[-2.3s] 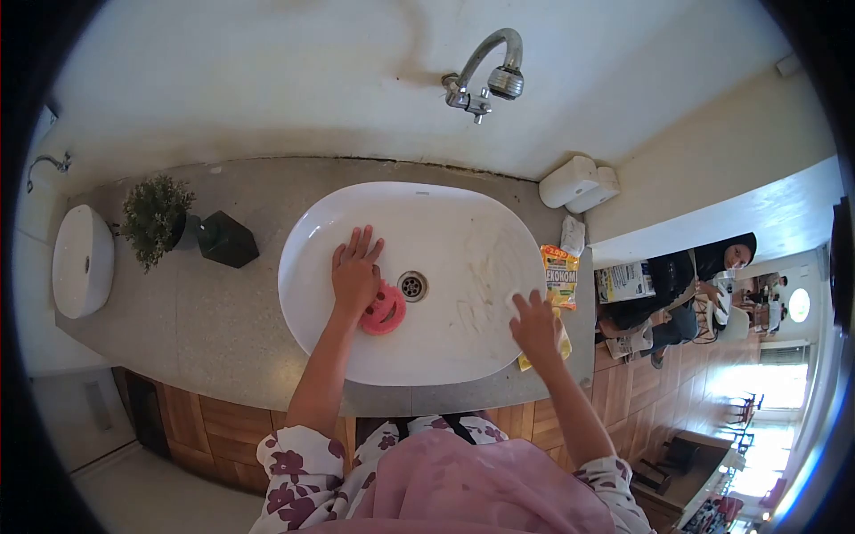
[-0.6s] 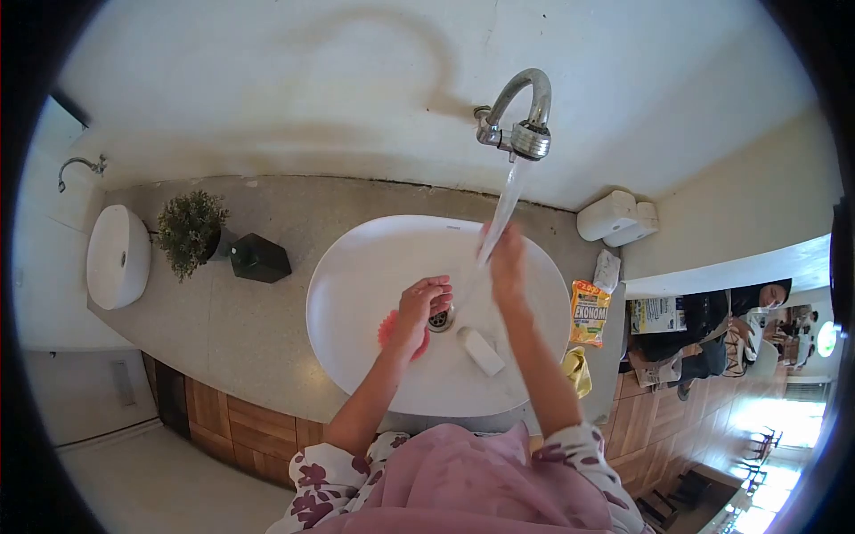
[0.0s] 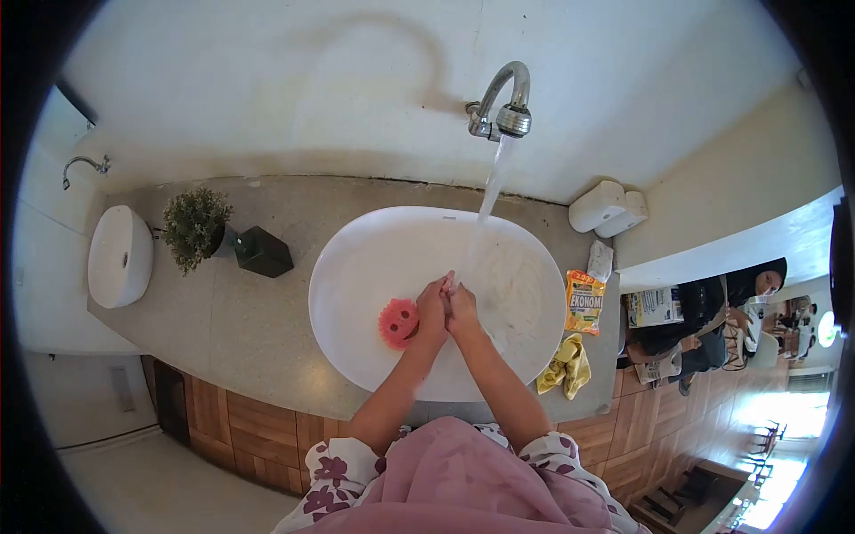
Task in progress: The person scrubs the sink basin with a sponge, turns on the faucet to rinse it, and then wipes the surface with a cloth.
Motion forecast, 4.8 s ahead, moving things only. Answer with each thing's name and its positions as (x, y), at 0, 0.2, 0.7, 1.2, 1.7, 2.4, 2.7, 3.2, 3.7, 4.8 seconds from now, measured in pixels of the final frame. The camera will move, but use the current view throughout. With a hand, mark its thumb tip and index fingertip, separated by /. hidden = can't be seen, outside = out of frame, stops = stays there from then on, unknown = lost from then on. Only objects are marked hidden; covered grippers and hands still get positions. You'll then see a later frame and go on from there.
pink smiley sponge: (399, 323) (399, 323) (399, 323) (399, 323) (399, 323) (399, 323) (399, 323) (403, 324) (429, 332) (524, 269)
left hand: (439, 278)/(448, 277) (439, 278)/(448, 278) (436, 272)/(446, 273) (438, 269)/(451, 270) (456, 278)/(464, 274) (392, 294)/(398, 283) (377, 305)/(378, 290) (401, 341)/(384, 299) (428, 334)/(408, 310) (364, 324)/(353, 308)
right hand: (452, 274)/(444, 281) (448, 274)/(441, 282) (452, 272)/(441, 273) (456, 272)/(445, 268) (486, 280)/(472, 275) (510, 258)/(504, 249) (511, 320)/(514, 300) (527, 302)/(530, 298) (421, 353)/(430, 319) (519, 279)/(514, 267)

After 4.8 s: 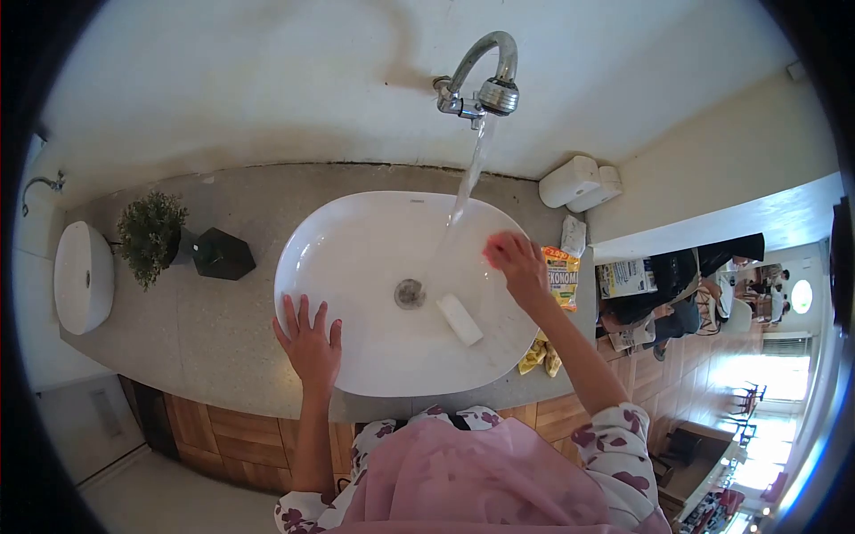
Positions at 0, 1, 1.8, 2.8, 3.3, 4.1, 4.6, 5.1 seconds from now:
pink smiley sponge: (500, 251) (505, 340) (504, 343) (465, 281) (474, 343) (483, 326) (349, 329) (441, 342)
right hand: (496, 262)/(489, 250) (512, 346)/(503, 334) (510, 347)/(507, 338) (469, 291)/(461, 279) (479, 347)/(474, 333) (484, 336)/(484, 313) (350, 336)/(341, 313) (444, 355)/(436, 333)

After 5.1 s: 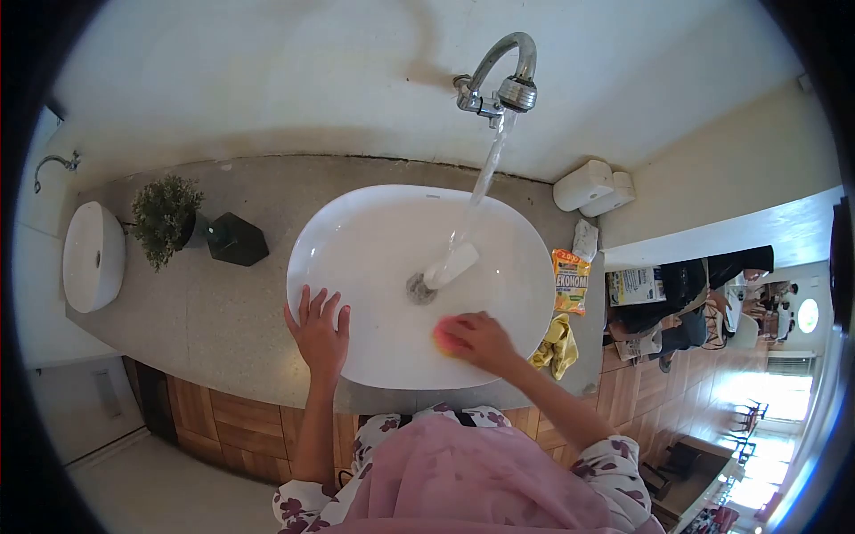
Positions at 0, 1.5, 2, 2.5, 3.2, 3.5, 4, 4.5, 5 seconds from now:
white rectangular sponge: (452, 266) (441, 280) (534, 282) (541, 308) (524, 302) (528, 303) (473, 278) (466, 276) (466, 276)
chrome faucet handle: (496, 115) (496, 115) (496, 115) (496, 115) (496, 115) (496, 115) (496, 115) (496, 115) (492, 96)
left hand: (345, 309)/(336, 297) (347, 311)/(335, 297) (418, 269)/(405, 233) (447, 313)/(457, 286) (450, 292)/(447, 257) (413, 324)/(428, 295) (427, 257)/(425, 220) (410, 248)/(409, 214) unknown
right hand: (452, 350)/(445, 328) (440, 295)/(448, 271) (532, 297)/(541, 280) (538, 323)/(547, 308) (523, 317)/(530, 301) (525, 318)/(534, 301) (477, 291)/(484, 264) (487, 130)/(502, 107) (494, 80)/(482, 97)

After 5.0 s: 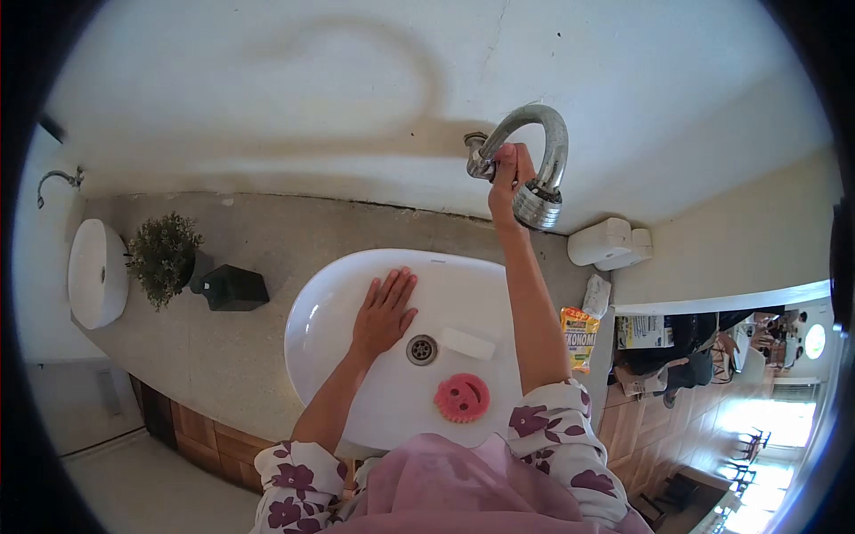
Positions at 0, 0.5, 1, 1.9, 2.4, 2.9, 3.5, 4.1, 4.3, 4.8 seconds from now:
white rectangular sponge: (468, 344) (468, 344) (465, 349) (522, 372) (503, 342) (507, 363) (502, 353) (504, 352) (503, 352) (498, 342)
chrome faucet handle: (508, 163) (508, 189) stops
right hand: (512, 143)/(496, 160) (491, 239)/(524, 208) (465, 366)/(467, 337) (517, 388)/(524, 365) (502, 364)/(503, 340) (502, 376)/(504, 353) (493, 367)/(498, 345) (494, 368)/(500, 344) (491, 369)/(498, 346) (490, 360)/(493, 336)

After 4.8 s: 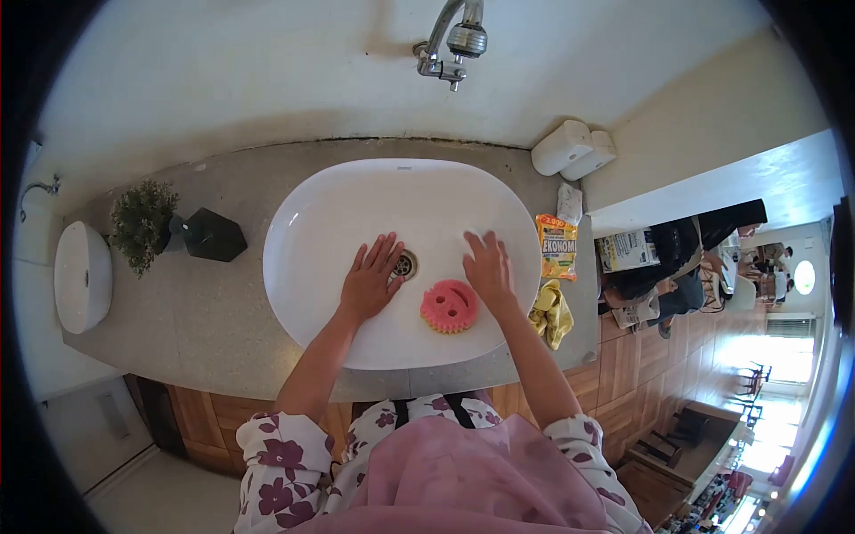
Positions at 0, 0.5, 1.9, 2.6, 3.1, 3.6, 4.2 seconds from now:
pink smiley sponge: (449, 306) (455, 305) (391, 257) stops
white rectangular sponge: (476, 243) (443, 223) (476, 299) (453, 279) (452, 279) (455, 286) (458, 278)
right hand: (470, 263)/(469, 237) (448, 247)/(444, 221) (474, 307)/(467, 284) (452, 297)/(450, 274) (453, 297)/(450, 275) (455, 299)/(453, 276) (452, 286)/(451, 261)

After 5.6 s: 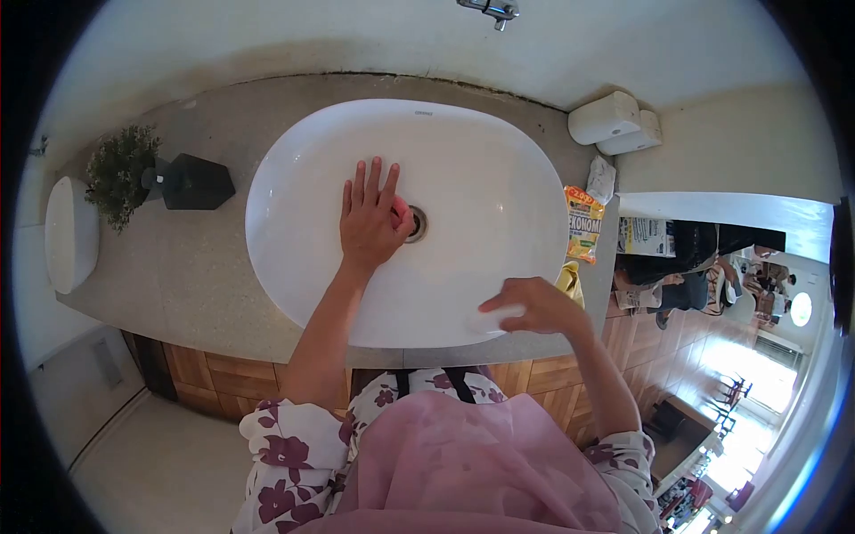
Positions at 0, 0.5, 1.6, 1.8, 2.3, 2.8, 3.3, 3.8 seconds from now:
white rectangular sponge: (496, 318) (457, 318) (473, 315) (394, 317) (414, 320) (422, 318) (398, 316) (383, 308)
right hand: (496, 324)/(475, 307) (476, 325)/(452, 311) (478, 324)/(455, 310) (416, 329)/(391, 315) (423, 329)/(397, 315) (429, 327)/(403, 311) (409, 326)/(384, 311) (402, 316)/(377, 308)

